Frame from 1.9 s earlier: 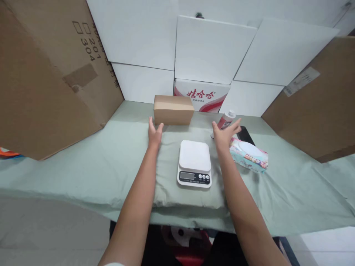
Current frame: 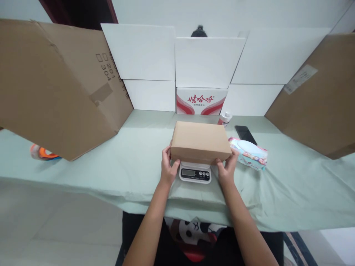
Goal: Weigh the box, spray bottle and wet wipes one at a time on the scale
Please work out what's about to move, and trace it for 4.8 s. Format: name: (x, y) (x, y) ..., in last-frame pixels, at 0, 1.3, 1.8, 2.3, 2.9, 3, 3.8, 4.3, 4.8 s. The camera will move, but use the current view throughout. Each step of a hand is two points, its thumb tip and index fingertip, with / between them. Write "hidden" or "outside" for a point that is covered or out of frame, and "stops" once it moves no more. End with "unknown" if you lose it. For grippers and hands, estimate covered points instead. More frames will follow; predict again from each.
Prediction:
small brown cardboard box: (200, 143) (182, 119) (179, 119) stops
white spray bottle with pink label: (224, 120) (224, 120) (224, 120) (221, 125) (206, 126) (201, 131) (199, 138) (214, 126) (215, 124)
left hand: (178, 158)/(171, 147) (171, 129)/(165, 122) (173, 130)/(159, 119) (171, 129)/(158, 120) (171, 128)/(158, 119) (170, 127)/(157, 119) stops
right hand: (216, 158)/(226, 148) (198, 128)/(197, 120) (200, 117)/(193, 119) (220, 124)/(235, 114) (198, 138)/(202, 127) (195, 144)/(197, 131) (195, 150)/(194, 140) (207, 130)/(211, 127) (208, 130)/(217, 119)

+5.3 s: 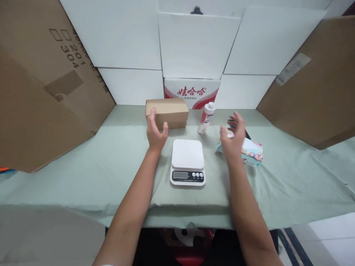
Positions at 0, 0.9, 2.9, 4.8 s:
white spray bottle with pink label: (206, 118) (206, 118) (206, 118) (201, 128)
pastel pack of wet wipes: (245, 150) (244, 145) (212, 146) (238, 148)
left hand: (164, 124)/(154, 110) (235, 138)/(225, 128) (199, 156)/(190, 137) unknown
right hand: (222, 128)/(232, 113) (253, 144)/(253, 140) unknown

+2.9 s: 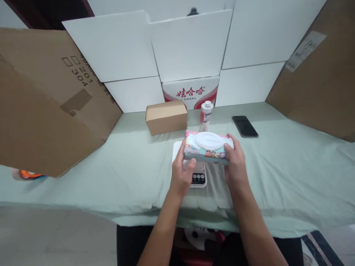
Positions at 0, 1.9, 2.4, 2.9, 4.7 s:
white spray bottle with pink label: (206, 117) (197, 128) (187, 137) (187, 137) (214, 114)
pastel pack of wet wipes: (208, 146) (247, 148) stops

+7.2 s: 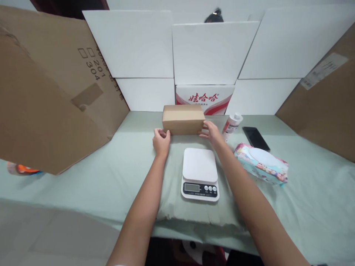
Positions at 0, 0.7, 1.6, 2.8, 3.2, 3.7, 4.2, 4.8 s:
white spray bottle with pink label: (231, 126) (229, 126) (203, 147) (225, 128) stops
pastel pack of wet wipes: (261, 163) (261, 163) (261, 163) (261, 163) (261, 163) (261, 163) (204, 157) (204, 157)
left hand: (168, 132)/(164, 131) (180, 138)/(183, 135) (180, 138)/(182, 136) (179, 136)/(181, 134) (235, 147)/(234, 140) (245, 157)/(243, 152) (192, 160)/(187, 149) (181, 160)/(182, 149)
right hand: (203, 122)/(201, 121) (219, 132)/(225, 126) (201, 160)/(197, 147) (222, 132)/(241, 121) (290, 161)/(295, 155) (270, 165)/(272, 155) (216, 159)/(222, 143) (221, 163)/(225, 145)

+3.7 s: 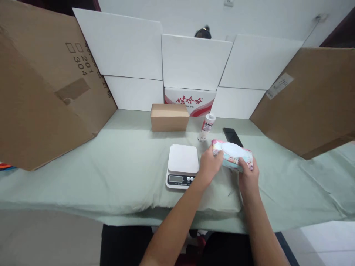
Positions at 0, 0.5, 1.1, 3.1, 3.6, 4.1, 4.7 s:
white spray bottle with pink label: (206, 127) (206, 127) (206, 127) (207, 126) (199, 126) (187, 140) (197, 131)
pastel pack of wet wipes: (232, 155) (187, 150) (186, 151) (241, 158) stops
left hand: (220, 150)/(220, 146) (175, 152)/(172, 144) (165, 153)/(168, 145) (205, 265)/(201, 261) unknown
right hand: (238, 156)/(242, 149) (196, 151)/(203, 139) (200, 154)/(205, 141) (202, 133)/(208, 126) (192, 138)/(199, 131) (182, 155)/(184, 143) (189, 141)/(194, 138)

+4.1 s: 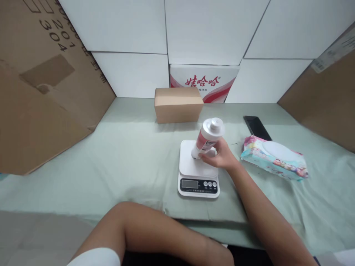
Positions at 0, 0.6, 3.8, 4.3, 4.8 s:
small brown cardboard box: (179, 104) (179, 104) (209, 143) stops
white spray bottle with pink label: (207, 139) (221, 125) (275, 122) stops
left hand: outside outside (173, 158)/(174, 144) stops
right hand: (198, 156)/(200, 140) (207, 138)/(212, 133) unknown

